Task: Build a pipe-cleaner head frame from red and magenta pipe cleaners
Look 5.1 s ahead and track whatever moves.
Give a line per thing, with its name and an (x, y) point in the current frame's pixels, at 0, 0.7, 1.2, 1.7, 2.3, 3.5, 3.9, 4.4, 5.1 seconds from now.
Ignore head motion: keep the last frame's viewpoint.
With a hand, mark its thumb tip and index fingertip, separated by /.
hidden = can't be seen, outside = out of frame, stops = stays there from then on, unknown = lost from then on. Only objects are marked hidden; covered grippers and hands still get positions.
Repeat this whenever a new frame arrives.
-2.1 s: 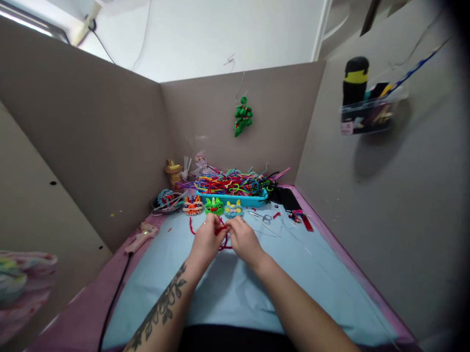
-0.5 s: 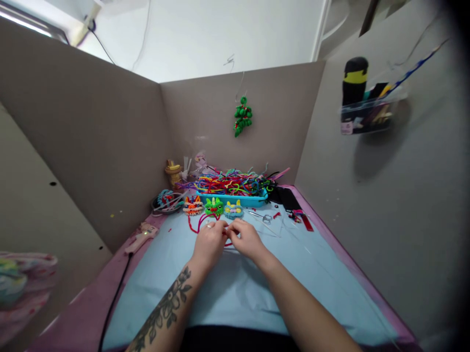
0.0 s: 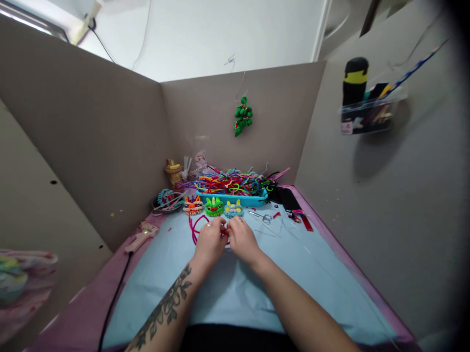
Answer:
red and magenta pipe-cleaner frame: (213, 233) (216, 229) (214, 232) (213, 233) (222, 239) (208, 221) (211, 225) (214, 233) (216, 226)
left hand: (223, 233)/(226, 225) (223, 234)/(226, 226) (223, 232)/(225, 224) (222, 233)/(225, 226) (227, 232)/(221, 222) (197, 209)/(195, 212) (200, 208)/(198, 212) (198, 212)/(199, 209) (205, 221)/(204, 211)
right hand: (231, 229)/(226, 232) (231, 230)/(226, 231) (229, 228)/(227, 232) (229, 229)/(227, 234) (229, 227)/(225, 228) (217, 238)/(216, 230) (216, 242)/(215, 238) (231, 242)/(225, 242) (228, 235)/(224, 235)

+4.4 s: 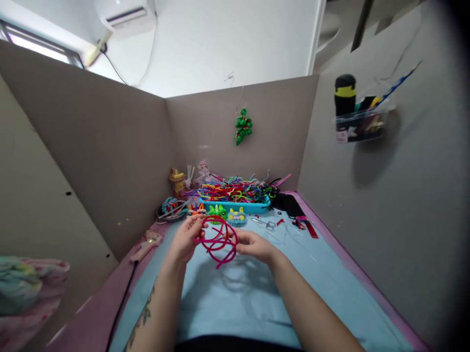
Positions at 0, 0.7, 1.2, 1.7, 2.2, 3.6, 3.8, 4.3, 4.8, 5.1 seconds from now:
red and magenta pipe-cleaner frame: (219, 241) (221, 233) (222, 233) (220, 233) (207, 235) (229, 237) (228, 244) (231, 233) (231, 233) (228, 240)
left hand: (203, 219)/(204, 216) (209, 228)/(209, 218) (208, 230)/(208, 219) (202, 224)/(205, 218) (205, 220)/(206, 214) (230, 237)/(227, 229) (229, 237)/(225, 229) (227, 242)/(224, 228) (226, 241)/(226, 233) (227, 243)/(228, 232)
right hand: (235, 249)/(230, 250) (233, 242)/(229, 242) (235, 240)/(231, 241) (234, 241)/(232, 241) (239, 231)/(235, 225) (230, 240)/(226, 236) (229, 240)/(225, 238) (229, 239)/(225, 238) (231, 237)/(228, 242) (231, 235)/(228, 239)

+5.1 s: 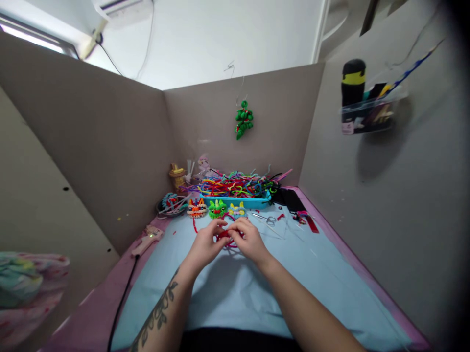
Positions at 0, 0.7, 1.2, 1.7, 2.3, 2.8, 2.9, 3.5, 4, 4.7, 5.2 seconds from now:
red and magenta pipe-cleaner frame: (228, 235) (229, 240) (231, 242) (231, 236) (234, 242) (237, 237) (237, 237) (230, 232) (223, 227) (227, 226) (222, 226)
left hand: (227, 238)/(227, 227) (225, 239)/(225, 230) (228, 241)/(224, 229) (227, 239)/(225, 225) (218, 228)/(222, 228) (221, 236)/(220, 240) (220, 234)/(219, 238) (204, 231)/(203, 234) (207, 220)/(207, 215) (217, 220)/(216, 222) (224, 227)/(223, 227)
right hand: (231, 230)/(227, 234) (230, 231)/(228, 234) (230, 232)/(225, 234) (230, 230)/(229, 233) (241, 220)/(242, 226) (245, 216)/(246, 221) (245, 215)/(246, 221) (245, 215)/(248, 224) (237, 222)/(236, 226) (239, 223)/(236, 221) (232, 227)/(227, 228)

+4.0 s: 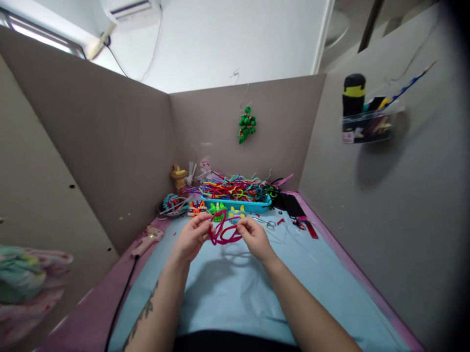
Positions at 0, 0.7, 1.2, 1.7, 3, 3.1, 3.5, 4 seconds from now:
left hand: (210, 222)/(209, 217) (219, 222)/(218, 224) (226, 229)/(225, 229) (229, 233)/(226, 234) (228, 228)/(222, 224) (229, 228)/(222, 223) (231, 228)/(220, 223) (233, 233)/(223, 229)
right hand: (238, 225)/(238, 229) (241, 226)/(238, 224) (234, 229)/(229, 230) (231, 232)/(227, 234) (237, 230)/(235, 235) (237, 231)/(235, 238) (239, 235)/(229, 228) (238, 232)/(232, 232)

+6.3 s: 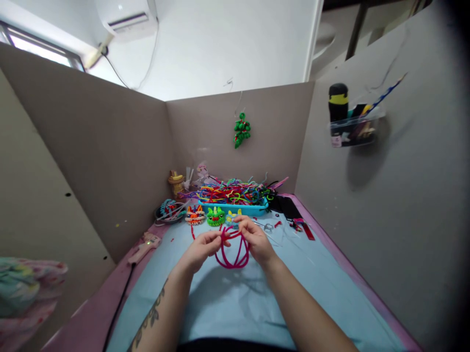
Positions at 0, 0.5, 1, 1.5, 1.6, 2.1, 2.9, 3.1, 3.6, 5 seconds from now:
red and magenta pipe-cleaner frame: (232, 247) (225, 232) (226, 232) (222, 228) (224, 230) (223, 238) (225, 237) (226, 239) (214, 230) (225, 230)
left hand: (224, 236)/(229, 237) (226, 233)/(223, 235) (229, 240)/(229, 229) (227, 239)/(230, 235) (226, 238)/(228, 238) (219, 229)/(220, 232) (217, 227)/(216, 233) (215, 226)/(213, 233) (196, 229)/(194, 229) (227, 236)/(228, 240)
right hand: (240, 228)/(240, 234) (233, 235)/(228, 235) (233, 231)/(231, 234) (231, 234)/(229, 237) (231, 235)/(228, 237) (231, 234)/(228, 230) (234, 236)/(229, 230) (231, 241)/(225, 233) (240, 236)/(234, 226) (229, 240)/(228, 242)

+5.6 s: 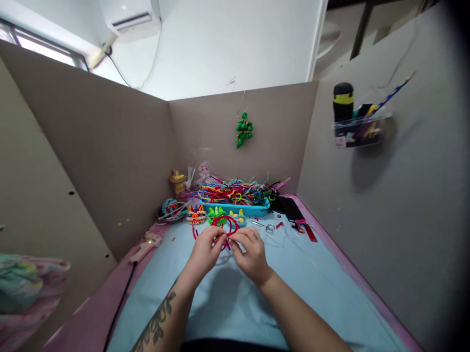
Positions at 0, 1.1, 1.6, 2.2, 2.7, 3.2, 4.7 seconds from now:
red and magenta pipe-cleaner frame: (225, 234) (223, 228) (224, 234) (228, 248) (227, 234) (229, 244) (228, 261)
left hand: (228, 237)/(231, 240) (225, 239)/(227, 242) (224, 239)/(223, 240) (228, 245)/(228, 235) (225, 244)/(229, 239) (230, 240)/(232, 237) (233, 246)/(230, 241)

